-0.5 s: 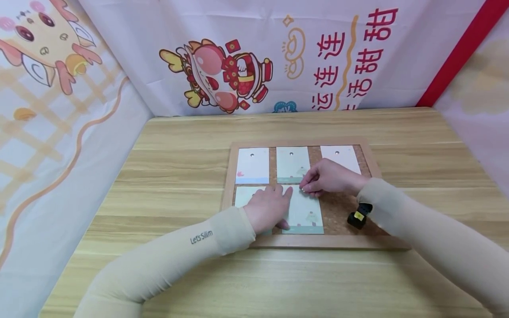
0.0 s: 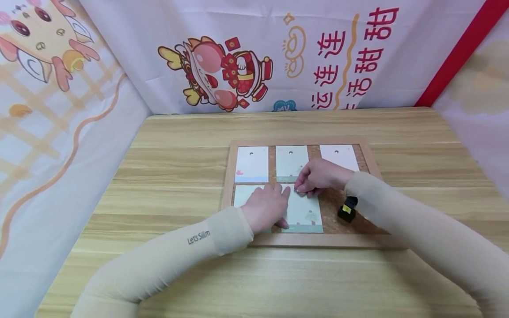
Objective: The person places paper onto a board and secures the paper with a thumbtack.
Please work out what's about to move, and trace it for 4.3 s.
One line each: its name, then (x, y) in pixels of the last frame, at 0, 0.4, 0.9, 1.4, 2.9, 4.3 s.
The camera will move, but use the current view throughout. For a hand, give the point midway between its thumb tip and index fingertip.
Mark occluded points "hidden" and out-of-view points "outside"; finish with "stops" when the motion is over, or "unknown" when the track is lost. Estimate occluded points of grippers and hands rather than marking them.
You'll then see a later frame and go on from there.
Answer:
left hand: (284, 207) (283, 215) (282, 223) (284, 228) stops

